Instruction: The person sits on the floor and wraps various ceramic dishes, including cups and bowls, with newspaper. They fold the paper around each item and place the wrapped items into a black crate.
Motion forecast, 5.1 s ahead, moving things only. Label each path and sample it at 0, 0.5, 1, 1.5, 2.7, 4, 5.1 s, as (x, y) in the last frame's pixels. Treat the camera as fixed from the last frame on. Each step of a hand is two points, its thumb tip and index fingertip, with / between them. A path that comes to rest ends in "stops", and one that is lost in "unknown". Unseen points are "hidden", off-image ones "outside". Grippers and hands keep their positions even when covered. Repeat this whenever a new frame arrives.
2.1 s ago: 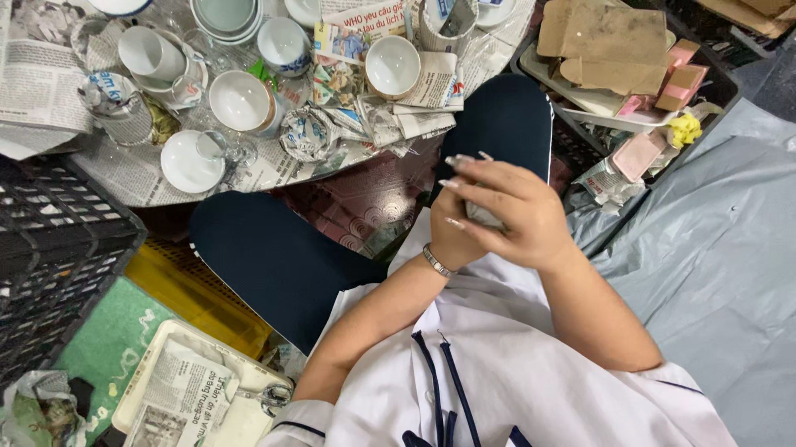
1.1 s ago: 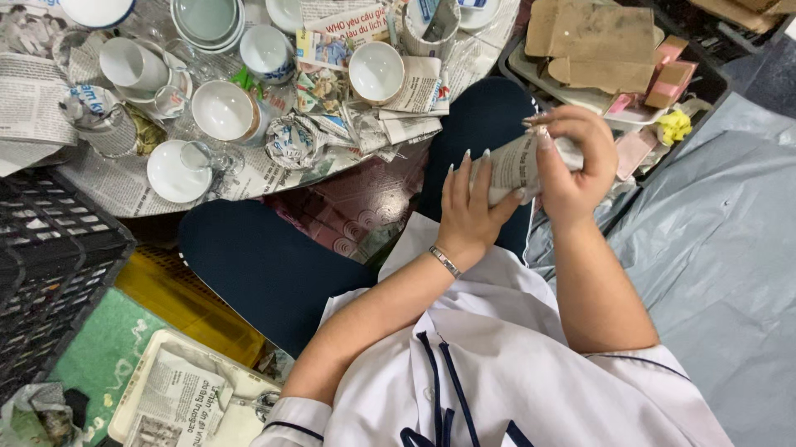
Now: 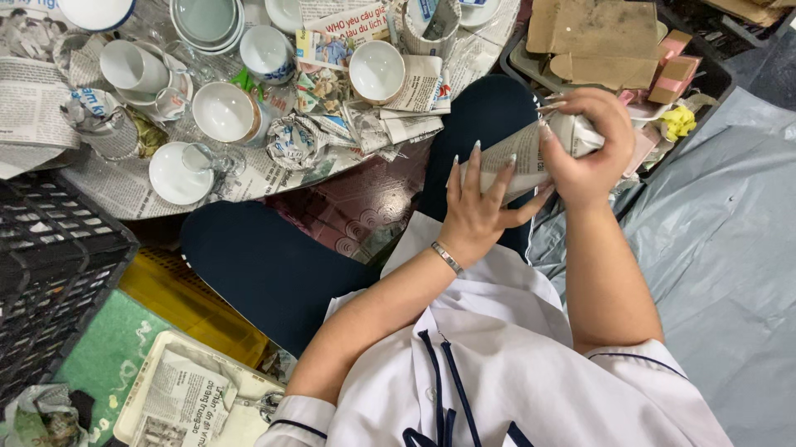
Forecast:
tall newspaper-wrapped item: (532, 155) (530, 155) (508, 188) (479, 208) (460, 247) (371, 228) (125, 267)
left hand: (512, 194)/(548, 193) (468, 222)/(425, 165) (472, 237)/(453, 170) (431, 220)/(458, 190) (428, 297)/(422, 278) (387, 269)/(363, 272) (162, 231)/(98, 249)
right hand: (545, 131)/(566, 111) (587, 111)/(596, 92) (566, 140)/(557, 128) (514, 143)/(503, 134) (476, 173)/(463, 181) (411, 175)/(399, 182) (176, 218)/(172, 227)

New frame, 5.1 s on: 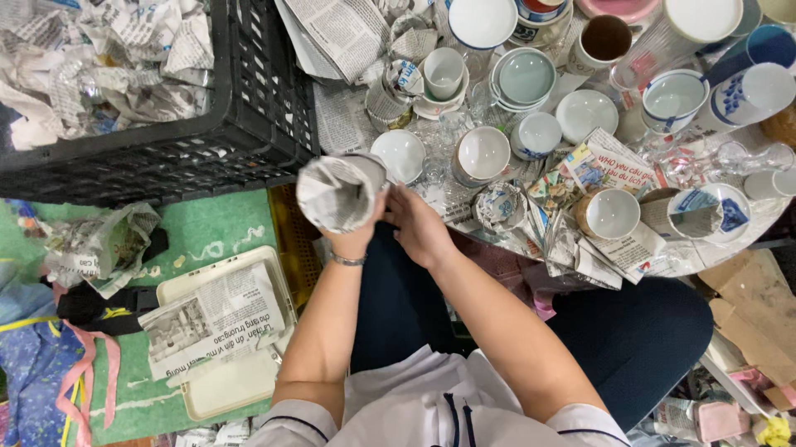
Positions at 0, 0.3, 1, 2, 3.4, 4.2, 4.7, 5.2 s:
tall newspaper-wrapped item: (342, 192) (323, 154) (315, 71) (318, 69) (318, 51) (343, 52) stops
left hand: (386, 190)/(340, 167) (358, 154)/(318, 144) (352, 81)/(286, 79) (355, 83)/(294, 78) (360, 84)/(299, 74) (400, 172)/(396, 155) (571, 197)/(590, 158) (559, 197)/(564, 185)
right hand: (402, 189)/(380, 188) (366, 175)/(353, 173) (415, 269)/(407, 250) (410, 272)/(403, 253) (413, 273)/(406, 256) (542, 267)/(546, 245) (600, 233)/(609, 219) (603, 234)/(622, 215)

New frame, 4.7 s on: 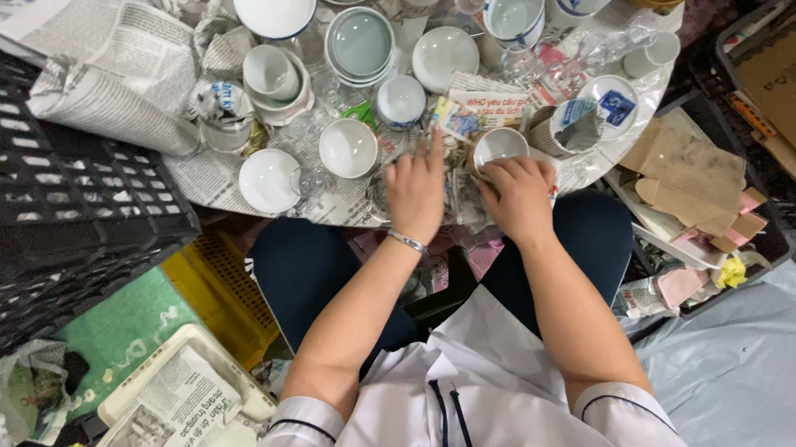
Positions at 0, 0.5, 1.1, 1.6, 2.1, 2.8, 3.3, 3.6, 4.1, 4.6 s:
newspaper sheet with colorful print: (445, 128) (434, 143) (433, 208) (437, 200) (455, 212) (463, 227) (439, 256) (486, 243) (507, 282) (566, 288)
left hand: (438, 164)/(432, 122) (420, 176)/(418, 163) (448, 246)/(408, 199) (405, 227)/(408, 216) (426, 239)/(390, 196) (394, 228)/(399, 225) (316, 223)/(354, 182) (426, 245)/(426, 209) (465, 241)/(473, 241) (527, 258)/(527, 258)
right hand: (480, 188)/(482, 172) (482, 188)/(491, 164) (449, 250)/(442, 211) (464, 232)/(455, 198) (493, 197)/(511, 159) (521, 209)/(514, 170) (512, 201)/(518, 180) (573, 186)/(593, 165) (678, 352)/(703, 277) (647, 344)/(655, 283)

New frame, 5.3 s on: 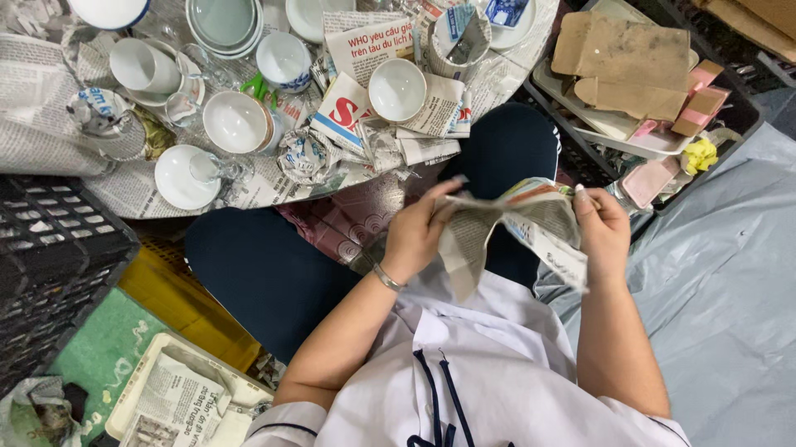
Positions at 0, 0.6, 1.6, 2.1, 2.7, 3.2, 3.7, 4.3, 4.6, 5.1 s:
newspaper sheet with colorful print: (512, 230) (546, 251) (494, 232) (497, 227) (494, 222) (509, 219) (500, 225) (518, 187) (513, 184) (509, 184)
small white bowl with tan outside: (238, 123) (238, 123) (238, 123) (231, 121) (322, 145) (520, 227) (512, 228) (520, 222) stops
left hand: (451, 206)/(446, 182) (482, 251)/(521, 252) (473, 256)/(489, 201) (276, 137)/(258, 122) (343, 194)/(348, 187) (505, 257)/(510, 249) (492, 256)/(503, 251) (480, 261)/(486, 242) (478, 283)/(461, 265) (458, 274)/(456, 245)
right hand: (581, 192)/(574, 195) (587, 172)/(589, 161) (496, 244)/(524, 185) (493, 238)/(524, 181) (494, 234)/(529, 178) (528, 258)/(578, 198) (544, 322)/(540, 291) (513, 261)/(516, 238) (508, 258)/(515, 236) (513, 251)/(508, 235)

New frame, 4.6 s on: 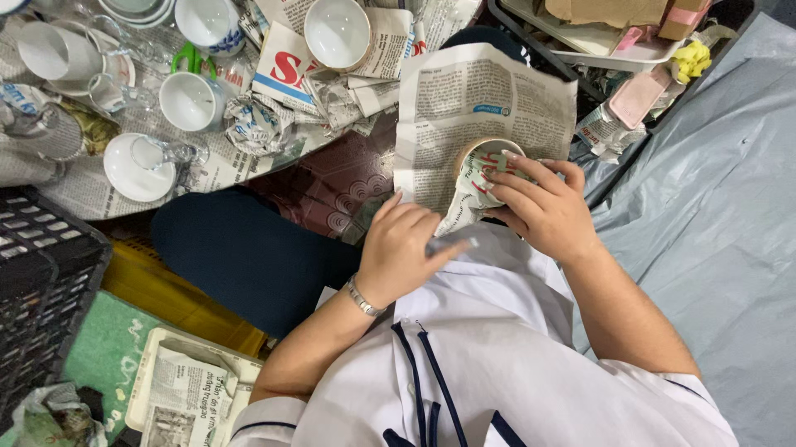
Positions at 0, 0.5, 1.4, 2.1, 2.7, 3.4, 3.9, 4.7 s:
newspaper sheet with colorful print: (483, 130) (479, 131) (474, 149) (477, 142) (486, 147) (488, 154) (496, 123) (486, 120)
left hand: (457, 243)/(438, 227) (435, 236)/(428, 206) (440, 225)/(441, 208) (458, 220)/(468, 191) (470, 204)/(472, 194) (465, 198)/(462, 200) (466, 197)/(462, 200) (460, 199)/(459, 198)
right hand: (489, 211)/(492, 187) (494, 203)/(486, 187) (465, 229)/(475, 192) (476, 196)/(496, 177) (547, 193)/(561, 184) (525, 168)/(537, 142) (568, 101)/(566, 105) (519, 180)/(513, 152)

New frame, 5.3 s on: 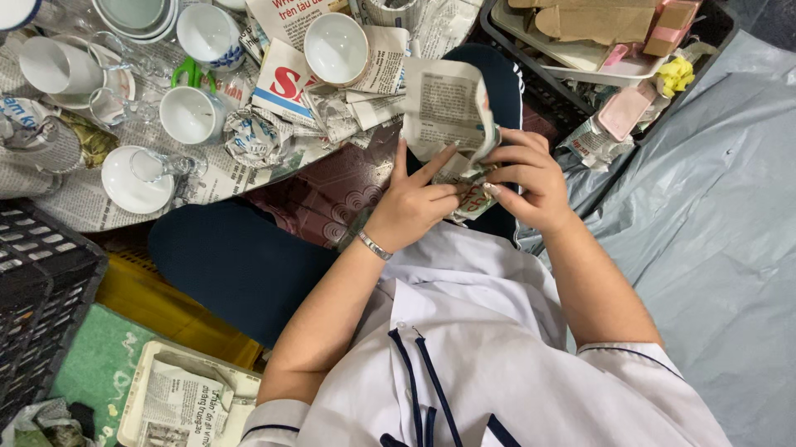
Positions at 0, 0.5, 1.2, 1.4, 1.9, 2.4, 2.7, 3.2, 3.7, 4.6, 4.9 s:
newspaper sheet with colorful print: (450, 134) (458, 153) (458, 156) (461, 160) (462, 157) (461, 175) (442, 195) (424, 224) (430, 256) (428, 255) (418, 245)
small white bowl with tan outside: (468, 184) (470, 184) (472, 193) (472, 195) (469, 191) (470, 209) (452, 228) (432, 252) (435, 264) (428, 257) (418, 247)
left hand: (451, 202)/(446, 206) (451, 201)/(449, 205) (453, 202)/(452, 203) (451, 206)/(454, 203) (452, 204)/(435, 156) (421, 193)/(419, 162) (429, 214)/(449, 189) (434, 242)/(436, 177) (430, 260)/(437, 205) (404, 240)/(398, 250) (385, 222)/(393, 240)
right hand: (493, 189)/(492, 177) (492, 194)/(533, 120) (491, 217)/(488, 194) (473, 224)/(484, 211) (464, 226)/(477, 207) (458, 238)/(479, 230) (445, 256)/(470, 253) (458, 277)/(466, 272) (446, 295)/(462, 281) (435, 205)/(449, 236) (422, 194)/(435, 223)

